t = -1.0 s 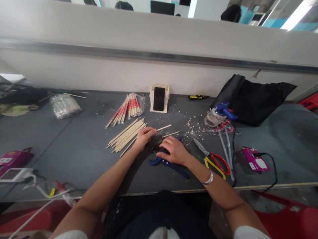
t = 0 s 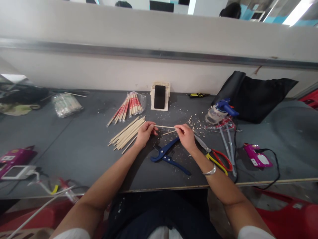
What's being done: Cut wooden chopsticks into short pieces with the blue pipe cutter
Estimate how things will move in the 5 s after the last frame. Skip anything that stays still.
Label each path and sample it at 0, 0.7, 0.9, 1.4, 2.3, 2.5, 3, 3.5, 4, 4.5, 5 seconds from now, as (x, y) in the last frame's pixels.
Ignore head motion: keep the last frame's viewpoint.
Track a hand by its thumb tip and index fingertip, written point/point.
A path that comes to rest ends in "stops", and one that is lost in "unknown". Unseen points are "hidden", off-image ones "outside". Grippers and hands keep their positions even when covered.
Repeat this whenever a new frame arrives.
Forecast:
single wooden chopstick: (165, 127) (165, 128) (165, 127) (180, 107) (163, 101) (162, 101) stops
left hand: (157, 123)/(154, 125) (157, 121)/(153, 128) (155, 120)/(154, 126) (150, 112)/(148, 111) (147, 103)/(151, 99) stops
right hand: (175, 127)/(172, 128) (175, 129)/(172, 130) (176, 129)/(173, 130) (188, 109)/(185, 109) (175, 103)/(173, 103) (174, 103)/(171, 103) (171, 102)/(169, 102) stops

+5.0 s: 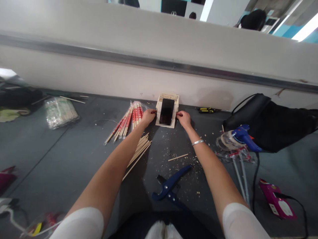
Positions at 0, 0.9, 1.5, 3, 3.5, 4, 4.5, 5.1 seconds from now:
blue pipe cutter: (171, 191) (171, 191) (171, 191) (171, 191) (171, 191) (173, 176) (192, 156) (187, 153)
single wooden chopstick: (167, 114) (167, 114) (167, 113) (173, 167) (153, 159) (149, 158) (164, 162) (162, 161)
left hand: (153, 116)/(158, 112) (154, 115)/(159, 112) (155, 116)/(159, 115) (186, 170)/(191, 165) (162, 156)/(163, 158) (155, 155)/(157, 154) (177, 165)/(174, 160) (183, 168)/(178, 160)
right hand: (176, 116)/(174, 115) (177, 115)/(175, 114) (177, 115)/(174, 113) (190, 172)/(187, 171) (167, 192)/(170, 156) (178, 188)/(172, 166) (192, 165)/(187, 152) (194, 161)/(189, 146)

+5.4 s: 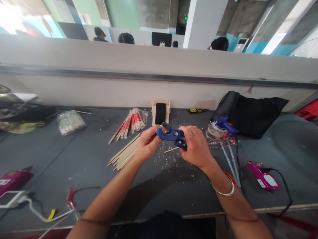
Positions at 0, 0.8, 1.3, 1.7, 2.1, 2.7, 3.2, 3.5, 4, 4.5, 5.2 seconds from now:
blue pipe cutter: (176, 137) (175, 138) (172, 139) (167, 143) (165, 146) (165, 146) stops
single wooden chopstick: (154, 135) (153, 136) (151, 139) (147, 142) (144, 144) (144, 145) (145, 145) stops
left hand: (167, 135)/(166, 138) (166, 138)/(166, 138) (164, 140)/(162, 141) (157, 143)/(157, 146) (155, 146)/(155, 148) (154, 145)/(155, 149) (155, 145)/(155, 150) (155, 146)/(152, 151) (155, 145)/(152, 151) (156, 145)/(155, 150) (156, 146)/(153, 153)
right hand: (183, 143)/(177, 131) (183, 144)/(176, 133) (180, 146)/(173, 136) (176, 149)/(169, 139) (173, 152)/(166, 143) (173, 152)/(165, 142) (174, 152)/(168, 146) (174, 153)/(168, 148) (173, 152)/(168, 148) (173, 150)/(168, 145) (172, 151)/(169, 148)

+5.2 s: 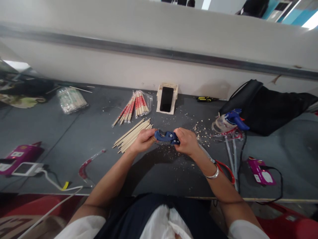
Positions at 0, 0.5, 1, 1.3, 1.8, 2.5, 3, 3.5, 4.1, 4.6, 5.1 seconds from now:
left hand: (161, 137)/(157, 142) (161, 135)/(163, 138) (161, 134)/(159, 139) (161, 137)/(157, 141) (160, 137)/(156, 141) (159, 138)/(154, 141) (159, 138)/(153, 141) (159, 137)/(157, 140) (158, 139)/(157, 140) (160, 139)/(155, 141) (162, 136)/(160, 138)

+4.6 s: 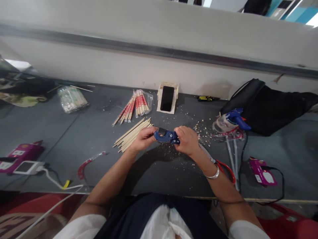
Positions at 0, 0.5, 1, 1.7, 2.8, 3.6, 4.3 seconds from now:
blue pipe cutter: (170, 137) (173, 136) (186, 139) (176, 165) stops
single wooden chopstick: (151, 135) (152, 135) (159, 134) (160, 141) (164, 144) (159, 144) (159, 147)
scissors with red and yellow handles: (218, 165) (218, 165) (218, 165) (218, 165) (211, 167) (180, 148) (180, 149)
left hand: (161, 138)/(156, 140) (162, 136)/(160, 137) (170, 134)/(168, 132) (167, 140)/(168, 138) (172, 145)/(173, 143) (169, 146)/(170, 146) (169, 150)/(170, 148)
right hand: (176, 139)/(173, 135) (173, 141)/(173, 138) (177, 144)/(181, 141) (198, 156)/(204, 146) (205, 173)/(208, 161) (176, 152)/(175, 139) (179, 152)/(172, 140)

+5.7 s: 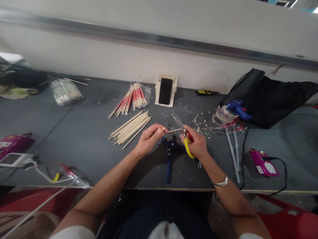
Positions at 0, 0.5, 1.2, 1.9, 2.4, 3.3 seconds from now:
scissors with red and yellow handles: (185, 135) (198, 125) (197, 129) stops
bunch of bare wooden chopsticks: (132, 129) (132, 129) (133, 131) (135, 134) (139, 135) (149, 120)
left hand: (164, 129)/(166, 133) (139, 123)/(140, 121) (140, 130)/(140, 127) (141, 129)/(142, 128) (144, 130)/(144, 128) (160, 116)/(150, 124)
right hand: (181, 135)/(179, 127) (196, 129)/(196, 125) (194, 130)/(195, 127) (195, 131)/(196, 128) (196, 130)/(198, 126) (197, 132)/(202, 124)

